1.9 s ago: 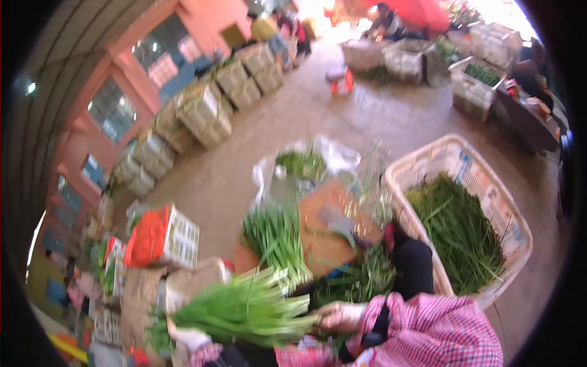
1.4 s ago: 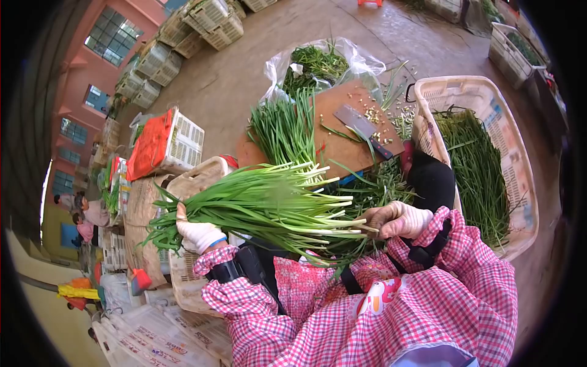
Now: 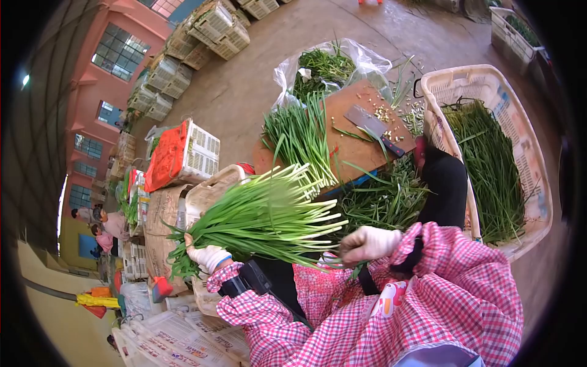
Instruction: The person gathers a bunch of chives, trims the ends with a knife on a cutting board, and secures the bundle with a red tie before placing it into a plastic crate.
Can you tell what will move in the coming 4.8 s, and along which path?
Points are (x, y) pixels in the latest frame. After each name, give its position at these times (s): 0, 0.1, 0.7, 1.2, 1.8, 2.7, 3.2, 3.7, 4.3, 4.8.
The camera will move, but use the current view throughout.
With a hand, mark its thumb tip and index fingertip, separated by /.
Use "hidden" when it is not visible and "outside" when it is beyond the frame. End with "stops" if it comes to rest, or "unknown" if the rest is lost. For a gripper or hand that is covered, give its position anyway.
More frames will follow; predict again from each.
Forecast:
bunch of green chives: (255, 218) (249, 220) (242, 223) (247, 220) (246, 224) (251, 232) (256, 232) (256, 223) (224, 241) (233, 250)
left hand: (185, 232)/(193, 220) (180, 235)/(188, 222) (178, 230)/(184, 227) (185, 225)/(190, 220) (181, 235)/(183, 231) (173, 234)/(169, 230) (174, 233)/(168, 213) (188, 231)/(182, 213) (150, 257)/(143, 242) (159, 265)/(151, 247)
right hand: (345, 261)/(342, 259) (378, 259)/(373, 253) (311, 236)/(308, 237) (320, 230)/(316, 219) (401, 262)/(398, 253) (321, 219)/(314, 220) (332, 233)/(328, 228) (339, 220)/(336, 216) (369, 224)/(360, 214) (308, 229)/(305, 235)

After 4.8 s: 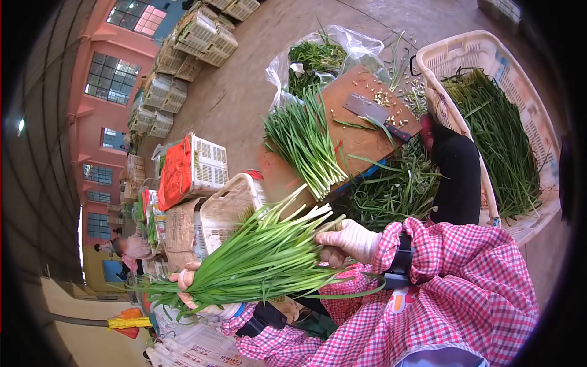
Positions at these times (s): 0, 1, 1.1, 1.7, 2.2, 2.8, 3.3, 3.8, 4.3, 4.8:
bunch of green chives: (248, 266) (259, 270) (258, 268) (236, 245) (275, 167) (248, 238) (260, 253) (259, 241) (259, 239) (263, 243)
left hand: (179, 290)/(168, 275) (185, 280)/(186, 280) (184, 279)/(180, 276) (201, 237)/(212, 228) (318, 192)/(302, 179) (245, 241)/(249, 222) (184, 254)/(196, 251) (191, 256)/(200, 249) (194, 267)/(199, 260) (204, 266)/(208, 258)
right hand: (318, 236)/(317, 242) (342, 257)/(337, 250) (364, 259)/(360, 254) (335, 260)/(308, 200) (312, 215)/(307, 179) (302, 260)/(283, 254) (355, 218)/(356, 223) (406, 180)/(402, 185) (336, 232)/(334, 223) (317, 236)/(309, 226)

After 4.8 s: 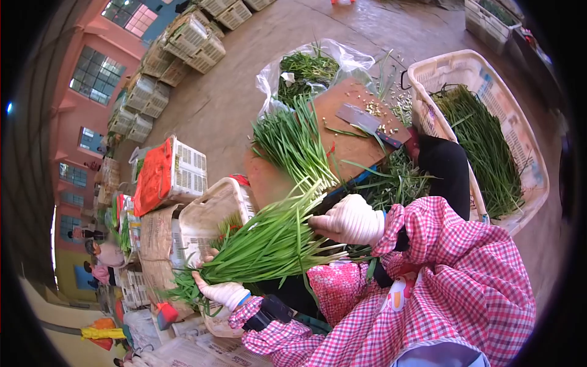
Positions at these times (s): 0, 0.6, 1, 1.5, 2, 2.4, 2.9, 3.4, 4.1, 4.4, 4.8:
bunch of green chives: (259, 246) (251, 250) (242, 257) (247, 265) (253, 264) (253, 256) (250, 249) (249, 253) (256, 250) (245, 253) (249, 259)
left hand: (193, 271)/(198, 262) (198, 277)/(194, 262) (193, 287)/(184, 274) (187, 294)/(180, 275) (189, 283)/(189, 281) (192, 269)/(190, 273) (189, 264)/(183, 266) (184, 271)/(178, 264) (184, 263)/(179, 261) (185, 269)/(174, 263) (186, 270)/(175, 263)
right hand: (323, 232)/(316, 223) (382, 274)/(373, 271) (394, 234)/(380, 220) (332, 239)/(323, 226) (326, 248)/(323, 238) (370, 265)/(363, 260) (391, 249)/(377, 235) (366, 265)/(366, 267) (345, 263)/(343, 268) (406, 242)/(405, 235) (331, 227)/(324, 214)

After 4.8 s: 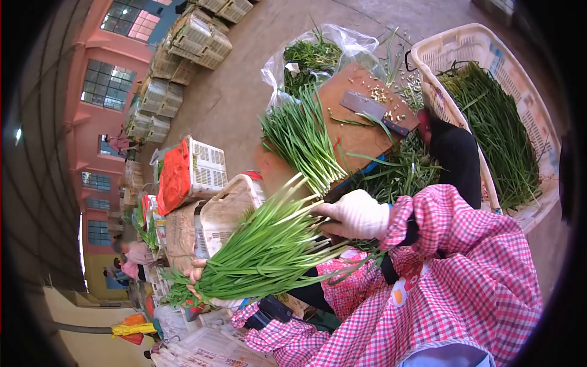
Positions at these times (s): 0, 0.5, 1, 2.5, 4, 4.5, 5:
bunch of green chives: (257, 255) (262, 257) (259, 260) (247, 267) (349, 124) (296, 130) (293, 139)
left hand: (200, 268)/(188, 263) (196, 261)/(202, 267) (191, 266)/(192, 269) (198, 274)/(192, 267) (311, 197)/(310, 173) (294, 164)/(294, 156) (306, 170)/(293, 162)
right hand: (326, 228)/(319, 215) (353, 261)/(352, 261) (359, 218)/(350, 206) (373, 238)/(358, 214) (346, 111)/(332, 119) (281, 122)/(285, 121) (282, 131)/(298, 117)

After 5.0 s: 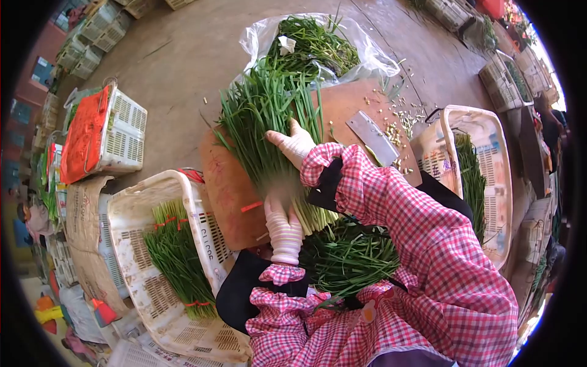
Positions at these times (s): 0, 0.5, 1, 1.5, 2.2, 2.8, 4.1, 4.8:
left hand: (292, 205)/(273, 187) (271, 190)/(261, 177) (309, 183)/(310, 167) (308, 182)/(311, 168) (309, 181)/(310, 169) (314, 182)/(316, 171) (320, 191)/(323, 174) (252, 201)/(254, 188)
right hand: (269, 135)/(292, 119) (297, 154)/(299, 136) (337, 150)/(328, 141) (333, 228)/(326, 228) (344, 274)/(336, 263) (287, 258)/(284, 248) (343, 285)/(334, 271) (331, 239)/(332, 231)

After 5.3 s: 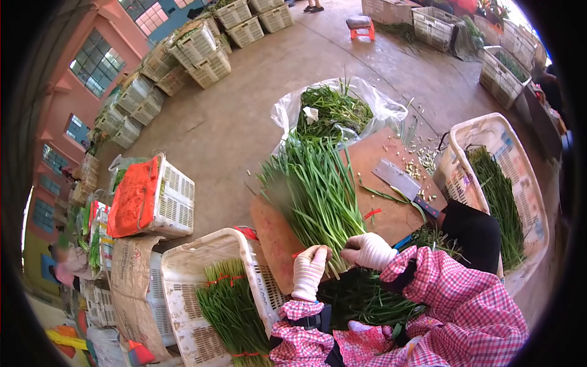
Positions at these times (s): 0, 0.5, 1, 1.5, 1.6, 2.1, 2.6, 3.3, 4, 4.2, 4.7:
left hand: (322, 247)/(328, 249) (325, 242)/(326, 241) (327, 237)/(328, 231) (345, 240)/(343, 223) (346, 243)/(343, 224) (349, 240)/(345, 223) (299, 242)/(297, 236) (312, 242)/(312, 244) (312, 241)/(310, 241) (313, 238)/(312, 239) (320, 241)/(308, 238)
right hand: (344, 253)/(346, 252) (367, 241)/(369, 244) (339, 239)/(351, 233) (354, 237)/(357, 232) (355, 240)/(356, 236) (365, 303)/(362, 296) (349, 269)/(347, 262) (329, 248)/(331, 242) (329, 248)/(334, 240) (329, 248)/(336, 240) (335, 242)/(341, 235)

